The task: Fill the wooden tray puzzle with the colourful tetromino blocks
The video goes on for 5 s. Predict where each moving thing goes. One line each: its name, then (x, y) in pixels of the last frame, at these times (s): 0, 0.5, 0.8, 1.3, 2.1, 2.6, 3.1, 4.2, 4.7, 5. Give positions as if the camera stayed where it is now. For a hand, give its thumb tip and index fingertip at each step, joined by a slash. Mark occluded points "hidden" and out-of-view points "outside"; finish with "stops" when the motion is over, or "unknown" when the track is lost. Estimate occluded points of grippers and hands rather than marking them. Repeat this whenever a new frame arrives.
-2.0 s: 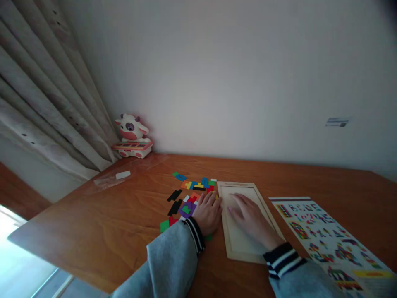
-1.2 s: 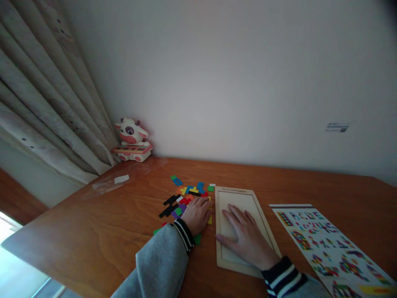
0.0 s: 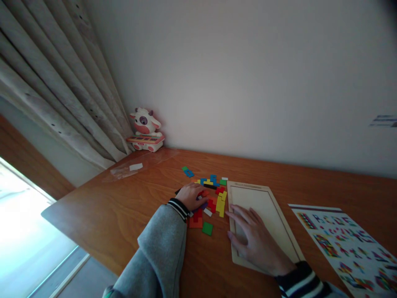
red Z-shaped block: (212, 204) (212, 204) (212, 204) (212, 203) (214, 199) (237, 211) (248, 210) (246, 245) (247, 251) (247, 251)
orange U-shaped block: hidden hidden hidden hidden hidden hidden hidden (226, 206) (235, 215) (239, 219)
left hand: (208, 199)/(206, 191) (207, 195)/(207, 190) (215, 211)/(218, 196) (216, 214)/(218, 195) (212, 195)/(212, 197) (229, 209)/(233, 207) (216, 204)/(215, 195) (227, 209)/(225, 204) (237, 219)/(233, 215) (240, 222)/(236, 219)
right hand: (230, 232)/(225, 214) (229, 230)/(225, 214) (229, 230)/(225, 214) (228, 230)/(225, 214) (229, 228)/(226, 213) (237, 214)/(235, 211) (251, 213)/(247, 210) (245, 244)/(242, 241) (243, 228)/(243, 228) (241, 227)/(238, 220)

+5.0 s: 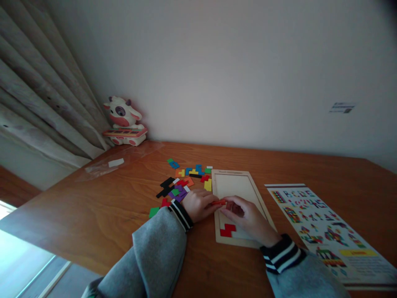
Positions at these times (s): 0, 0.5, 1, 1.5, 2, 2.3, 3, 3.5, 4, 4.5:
red Z-shaped block: (205, 178) (205, 178) (206, 178) (200, 186) (199, 188) (198, 188) (216, 198) (250, 206) (257, 222) (258, 225)
orange U-shaped block: (220, 203) hidden hidden hidden hidden hidden hidden (197, 196) stops
left hand: (221, 205)/(218, 203) (197, 184)/(194, 189) (202, 189)/(208, 184) (200, 188)/(203, 183) (203, 189)/(201, 188) (201, 189)/(202, 181) (222, 203)/(218, 197) (230, 236)/(234, 214) (222, 217)/(230, 209) (220, 217)/(228, 210)
right hand: (222, 209)/(220, 204) (224, 208)/(221, 203) (224, 207)/(220, 206) (224, 208)/(220, 207) (224, 207)/(220, 207) (224, 207)/(221, 206) (226, 203)/(223, 195) (251, 205)/(244, 202) (255, 217)/(249, 216) (256, 213)/(257, 219)

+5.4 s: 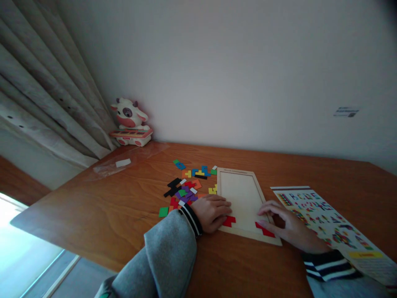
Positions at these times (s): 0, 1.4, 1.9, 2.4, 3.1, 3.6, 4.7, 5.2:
red Z-shaped block: (188, 185) hidden hidden hidden (238, 202) (238, 206) (235, 216) (236, 216)
left hand: (226, 219)/(233, 213) (196, 185)/(195, 185) (195, 183)/(195, 180) (201, 184)/(205, 183) (236, 207)/(238, 202) (234, 204)/(236, 205) (234, 222)/(235, 215) (234, 222)/(235, 215)
right hand: (260, 220)/(259, 217) (267, 189)/(258, 200) (273, 188)/(261, 201) (269, 190)/(260, 196) (247, 203)/(241, 202) (245, 208)/(240, 207) (240, 222)/(236, 217) (239, 222)/(237, 214)

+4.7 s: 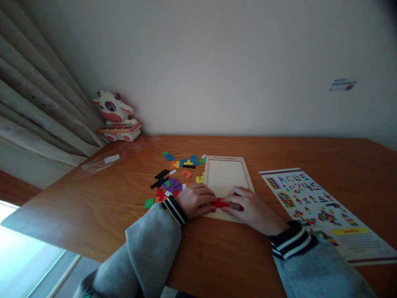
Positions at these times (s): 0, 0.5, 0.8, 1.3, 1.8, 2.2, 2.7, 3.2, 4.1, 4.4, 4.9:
red Z-shaped block: (160, 194) (160, 194) (160, 194) (159, 193) (159, 193) (161, 191) (163, 188) (223, 189) (237, 205) stops
left hand: (217, 209)/(218, 202) (216, 209)/(218, 202) (216, 210)/(218, 202) (186, 191)/(188, 188) (163, 194)/(164, 191) (162, 193)/(164, 187) (164, 191)/(168, 187) (225, 188)/(216, 184) (228, 207)/(231, 207) (230, 209)/(231, 210) (231, 210)/(231, 210)
right hand: (223, 209)/(220, 204) (222, 209)/(221, 201) (221, 208)/(220, 202) (228, 196)/(226, 190) (236, 189)/(235, 177) (239, 187)/(238, 172) (240, 186)/(240, 171) (234, 187)/(231, 182) (237, 199)/(235, 199) (236, 201)/(235, 201) (235, 203)/(235, 202)

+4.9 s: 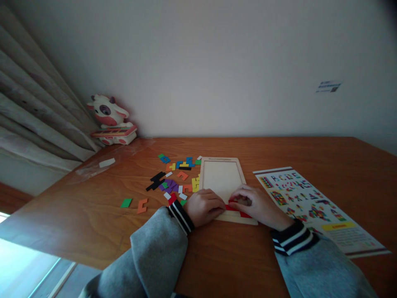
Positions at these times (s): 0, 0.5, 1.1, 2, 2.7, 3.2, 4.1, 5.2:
green square block: (184, 205) (184, 205) (184, 205) (184, 205) (184, 205) (184, 205) (186, 202) (226, 197)
orange U-shaped block: (183, 175) (183, 175) (185, 175) (190, 175) stops
left hand: (226, 210)/(226, 211) (226, 210)/(226, 210) (191, 183)/(194, 182) (191, 176)/(194, 173) (195, 180)/(197, 174) (182, 178)/(184, 173) (187, 208)/(191, 197) (230, 195)/(227, 191)
right hand: (230, 203)/(231, 202) (229, 207)/(231, 199) (232, 195)/(232, 197) (238, 187)/(234, 190) (237, 188)/(235, 190) (238, 188)/(235, 190) (237, 187)/(234, 189) (228, 198)/(228, 191)

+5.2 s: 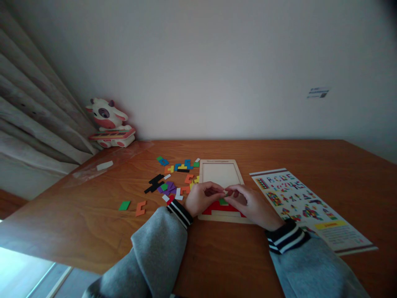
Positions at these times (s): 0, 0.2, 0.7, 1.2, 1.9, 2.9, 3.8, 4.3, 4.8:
black straight block: (183, 171) (183, 171) (183, 171) (183, 171) (183, 171) (185, 171) (189, 177) (221, 211) (225, 215)
left hand: (227, 196)/(225, 192) (224, 198)/(224, 193) (227, 223)/(229, 221) (227, 221)/(227, 219) (195, 189)/(200, 186) (181, 176)/(185, 169) (185, 179)/(189, 176) (216, 205)/(217, 205) (222, 213)/(224, 213)
right hand: (226, 199)/(225, 192) (229, 196)/(225, 191) (226, 194)/(225, 193) (225, 197)/(226, 196) (233, 189)/(231, 189) stops

